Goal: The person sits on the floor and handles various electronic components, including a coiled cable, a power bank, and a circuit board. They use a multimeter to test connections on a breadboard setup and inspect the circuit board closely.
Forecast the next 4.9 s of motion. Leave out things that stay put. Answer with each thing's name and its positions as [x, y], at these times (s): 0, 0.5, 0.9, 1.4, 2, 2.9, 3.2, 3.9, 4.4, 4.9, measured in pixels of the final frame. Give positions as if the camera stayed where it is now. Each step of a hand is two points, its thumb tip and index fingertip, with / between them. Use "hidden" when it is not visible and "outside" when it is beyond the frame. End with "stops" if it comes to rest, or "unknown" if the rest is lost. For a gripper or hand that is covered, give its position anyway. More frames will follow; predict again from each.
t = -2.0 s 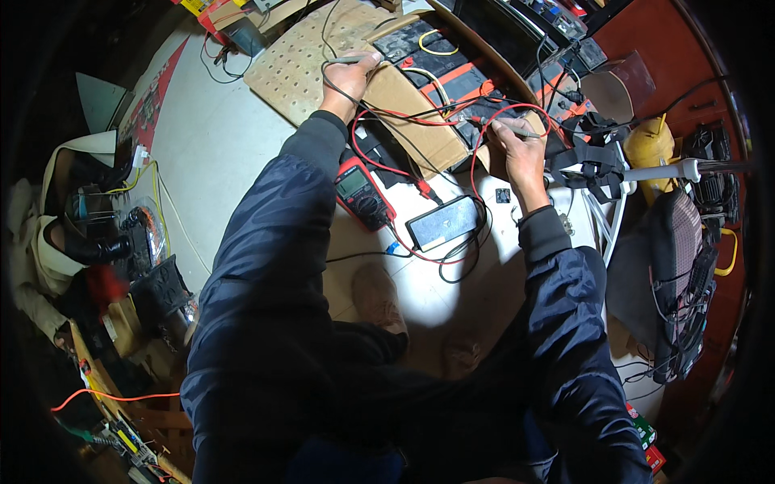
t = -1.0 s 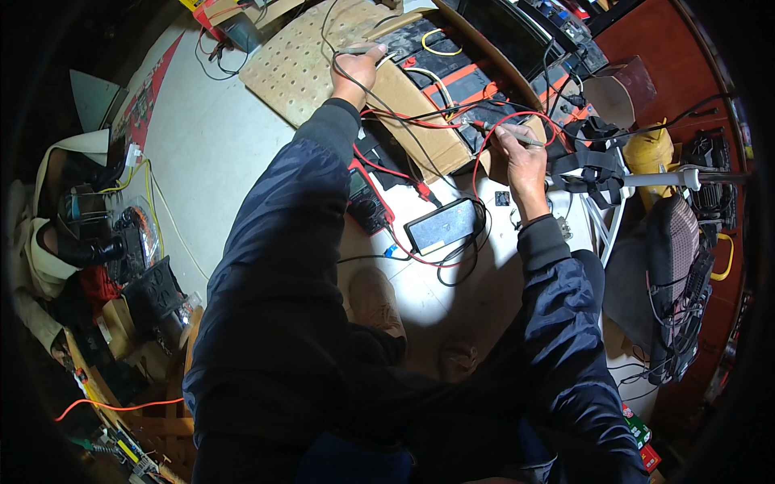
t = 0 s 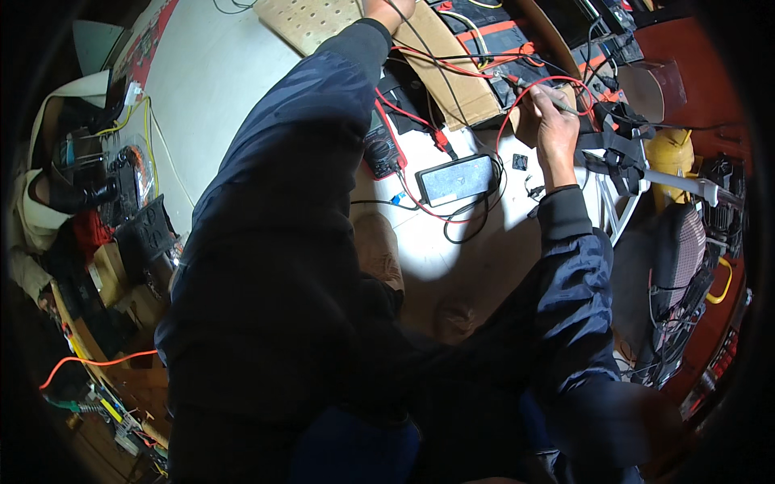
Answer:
red digital multimeter: [381, 145] [381, 145] [381, 145] [381, 145] [373, 134] [380, 127] [383, 125] [375, 130] [366, 136] [364, 143]
grey test probe with black lead: [410, 9] [431, 39] [453, 74] [385, 203] [331, 114] [334, 94] [337, 90] [333, 94] [328, 90] [450, 100]
grey test probe with red lead: [542, 97] [548, 98] [505, 143] [400, 202] [338, 114] [344, 90] [347, 90] [340, 98] [333, 91] [330, 73]
left hand: outside outside [459, 97]/[468, 94] [383, 218]/[385, 207] [349, 130]/[351, 116] [363, 112]/[355, 111] [360, 111]/[355, 111] [355, 117]/[348, 122] [346, 104]/[342, 104] [486, 217]/[523, 198]
right hand: [537, 90]/[535, 88] [537, 89]/[535, 87] [484, 148]/[483, 140] [408, 203]/[396, 202] [388, 152]/[387, 146] [391, 141]/[398, 143] [399, 137]/[399, 142] [398, 143]/[395, 148] [422, 158]/[423, 151] [494, 192]/[473, 180]

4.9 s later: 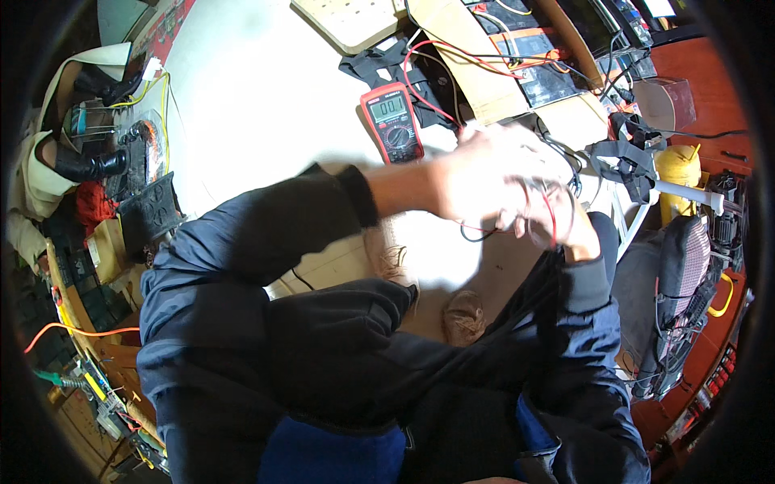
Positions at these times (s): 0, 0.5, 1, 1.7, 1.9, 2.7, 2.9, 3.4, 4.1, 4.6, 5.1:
grey test probe with black lead: [482, 94] [627, 153] [616, 175] [583, 165] [582, 144] [566, 109] [566, 113] [542, 136] [499, 91] [376, 22] [377, 3]
grey test probe with red lead: [363, 60] [363, 39] [364, 17] [364, 44] [380, 31] [413, 31] [427, 23] [478, 47] [549, 96] [630, 143] [636, 122]
left hand: [517, 203]/[553, 187] [544, 85]/[561, 63] [369, 5]/[374, 14] [385, 40]/[386, 43] [396, 28]/[402, 28] [430, 29]/[434, 30] [440, 23]/[445, 21] [521, 145]/[544, 112] [516, 71]/[533, 80] [387, 1]/outside outside
right hand: [522, 184]/[501, 172] [603, 141]/[595, 132] [604, 149]/[604, 142] [567, 144]/[568, 137] [567, 122]/[567, 119] [553, 91]/[549, 89] [555, 94]/[549, 89] [524, 138]/[546, 104] [581, 133]/[572, 108] [651, 164]/[641, 150] [660, 166]/[652, 134]

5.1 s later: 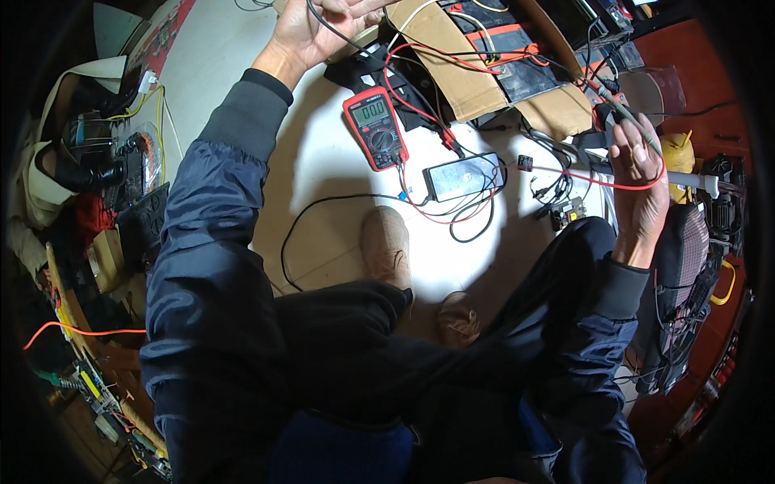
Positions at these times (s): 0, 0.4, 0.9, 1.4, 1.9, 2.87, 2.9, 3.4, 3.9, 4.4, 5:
grey test probe with black lead: [353, 11] outside [348, 3] [354, 4] outside outside outside outside outside hidden hidden
grey test probe with red lead: [618, 106] [568, 97] [544, 94] stops
left hand: [378, 2]/outside outside outside/[379, 6] outside/[385, 5] outside outside outside outside stops
right hand: [646, 148]/[635, 118] [600, 107]/[589, 101] [539, 82]/[530, 84] [534, 76]/[524, 85] stops

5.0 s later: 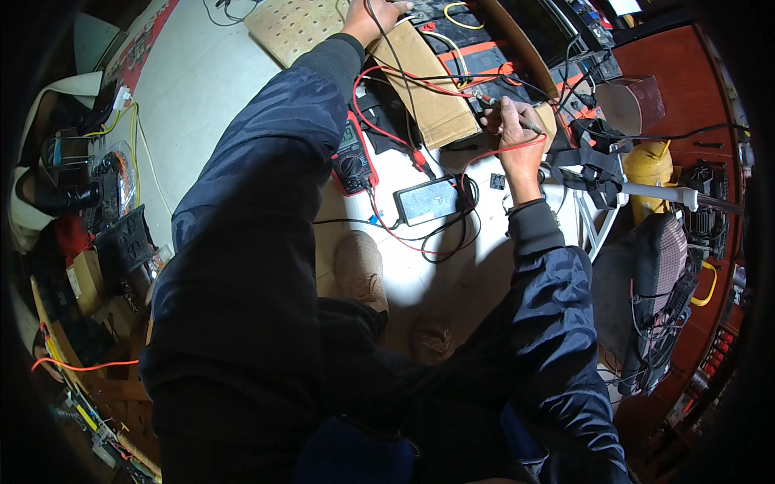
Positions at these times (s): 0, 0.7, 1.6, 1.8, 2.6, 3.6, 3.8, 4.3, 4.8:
grey test probe with black lead: hidden hidden hidden hidden hidden hidden hidden [499, 202] [535, 217]
grey test probe with red lead: [511, 116] [511, 116] [512, 116] [512, 116] [511, 116] [512, 116] [516, 118] [505, 221] [525, 218]
left hand: [411, 6]/[405, 4] [411, 5]/[405, 3] [412, 4]/[405, 2] [413, 4]/[405, 2] [414, 3]/[405, 1] [413, 2]/[403, 1] outside [479, 233]/[486, 188] [367, 111]/[344, 106]
right hand: [507, 98]/[499, 109] [507, 99]/[498, 108] [507, 98]/[499, 109] [507, 98]/[499, 109] [508, 99]/[499, 108] [506, 98]/[497, 108] [516, 105]/[508, 107] [519, 248]/[498, 184] [529, 243]/[523, 208]

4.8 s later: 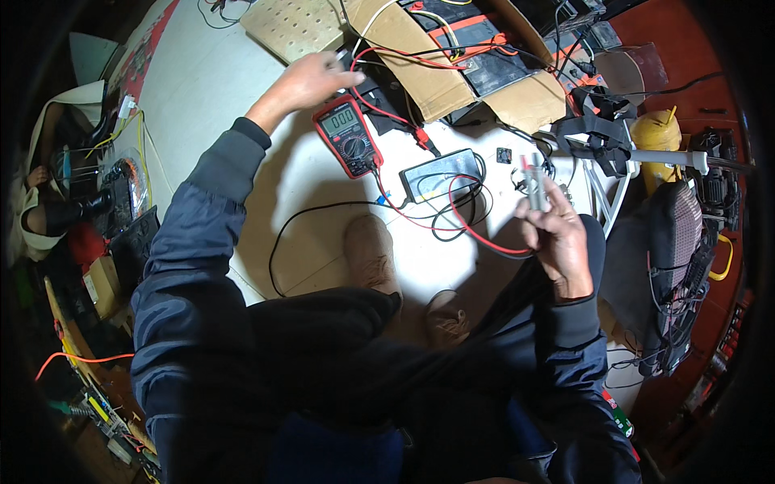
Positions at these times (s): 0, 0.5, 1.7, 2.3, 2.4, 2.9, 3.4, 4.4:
red digital multimeter: [348, 137] [349, 137] [370, 391] [436, 465] [420, 453] [382, 441] [361, 433] [321, 431]
grey test probe with black lead: [541, 184] [525, 188] [540, 379] [477, 456] [460, 457] [393, 457] [373, 442] [404, 416]
grey test probe with red lead: [530, 185] [518, 185] [523, 385] [461, 455] [445, 455] [384, 452] [365, 439] [392, 412]
left hand: [363, 91]/[340, 88] [334, 125]/[336, 119] [294, 338]/[322, 308] [406, 463]/[431, 446] [403, 457]/[426, 443] [362, 431]/[391, 416] [333, 422]/[368, 412] [290, 442]/[322, 419]
right hand: [537, 210]/[529, 175] [518, 199]/[518, 201] [465, 444]/[471, 362] [448, 481]/[451, 464] [431, 478]/[438, 461] [372, 474]/[385, 451] [353, 461]/[368, 436] [378, 431]/[376, 407]

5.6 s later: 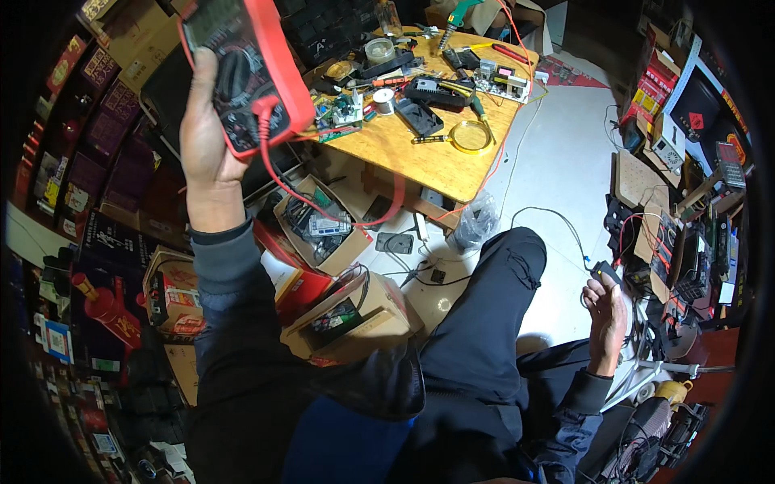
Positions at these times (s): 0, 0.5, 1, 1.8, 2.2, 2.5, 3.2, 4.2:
red digital multimeter: [246, 70] [391, 150] [393, 131] stops
black power cable: [624, 335] [624, 335] [624, 335] [624, 335] [624, 335] [616, 298] [639, 286] [613, 389]
left hand: [198, 56]/[255, 30] [384, 140]/[391, 139] [383, 125]/[373, 127] [630, 231]/[632, 228] [613, 210]/[620, 213] [603, 185]/[608, 188] [634, 223]/[636, 225] [651, 269]/[653, 279]
right hand: [619, 286]/[602, 274] [602, 302]/[597, 291] [595, 312]/[591, 301] [606, 309]/[603, 306] [621, 301]/[622, 302] [618, 286]/[616, 296] [640, 281]/[641, 277] outside

